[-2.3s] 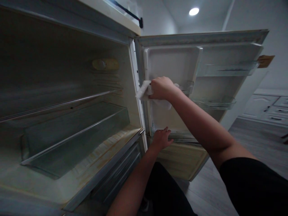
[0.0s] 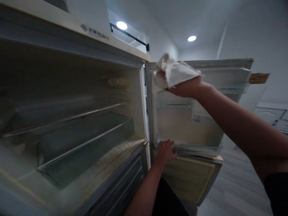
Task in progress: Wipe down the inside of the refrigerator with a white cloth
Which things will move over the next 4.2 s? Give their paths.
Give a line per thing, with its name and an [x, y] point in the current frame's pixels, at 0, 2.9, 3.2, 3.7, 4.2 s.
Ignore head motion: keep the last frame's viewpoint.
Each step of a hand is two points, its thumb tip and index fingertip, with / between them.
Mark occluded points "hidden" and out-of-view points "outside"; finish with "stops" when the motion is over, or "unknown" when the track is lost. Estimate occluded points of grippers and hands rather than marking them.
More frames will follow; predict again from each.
white cloth: [173, 72] [206, 92] [204, 90] [201, 90] [213, 92]
left hand: [176, 152]/[173, 146] [187, 159]/[178, 146] [186, 155]/[179, 144] [184, 156]/[178, 147] [182, 156]/[176, 150]
right hand: [165, 90]/[163, 79] [202, 100]/[200, 96] [204, 101]/[200, 96] [201, 101]/[200, 96] [210, 100]/[208, 94]

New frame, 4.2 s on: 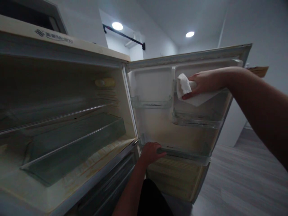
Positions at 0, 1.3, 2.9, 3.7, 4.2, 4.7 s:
right hand: [182, 98]/[186, 92] [180, 104]/[181, 97] [180, 102]/[180, 96] [177, 98]/[180, 94] unknown

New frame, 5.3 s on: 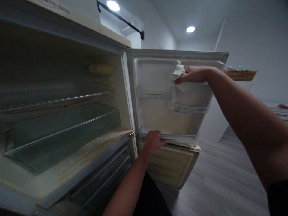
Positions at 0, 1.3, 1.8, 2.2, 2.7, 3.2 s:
white cloth: [180, 76] hidden [180, 71] [188, 75] [199, 81] [187, 81]

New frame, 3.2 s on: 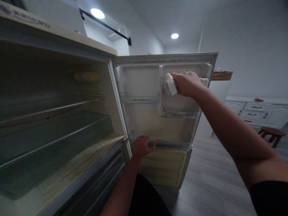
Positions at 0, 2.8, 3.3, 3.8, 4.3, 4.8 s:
white cloth: [171, 85] [167, 93] [184, 99] [177, 99] [162, 110] [164, 115]
right hand: [169, 89]/[170, 82] [164, 112]/[161, 109] [173, 103]/[169, 97] [165, 106]/[165, 104] [166, 113]/[169, 114] [168, 122]/[164, 118]

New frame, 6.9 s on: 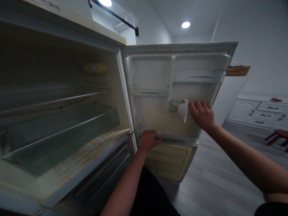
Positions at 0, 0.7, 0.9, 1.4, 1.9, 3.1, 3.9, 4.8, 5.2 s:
white cloth: [184, 110] [186, 119] [148, 122] [139, 109] [149, 111] [172, 125] [145, 118] [181, 129] [162, 127]
right hand: [192, 109]/[190, 106] [180, 120]/[175, 109] [156, 122]/[149, 115] [144, 112]/[139, 103] [152, 116]/[151, 106] [186, 126]/[174, 120] [145, 122]/[139, 120] [184, 130]/[178, 132] [159, 133]/[155, 133]

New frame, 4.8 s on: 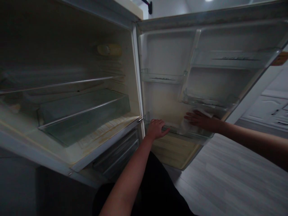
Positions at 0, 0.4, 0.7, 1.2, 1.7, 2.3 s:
white cloth: [193, 121] [172, 117] [158, 114] [190, 123] [171, 116] [161, 142]
left hand: [169, 129]/[164, 127] [170, 129]/[164, 127] [169, 130]/[163, 128] [170, 129]/[164, 127] [175, 127]/[170, 120] [158, 134]/[157, 127]
right hand: [196, 121]/[188, 123] [168, 123]/[164, 123] [157, 122]/[152, 118] [195, 125]/[186, 125] [178, 115]/[176, 114] [163, 128]/[163, 139]

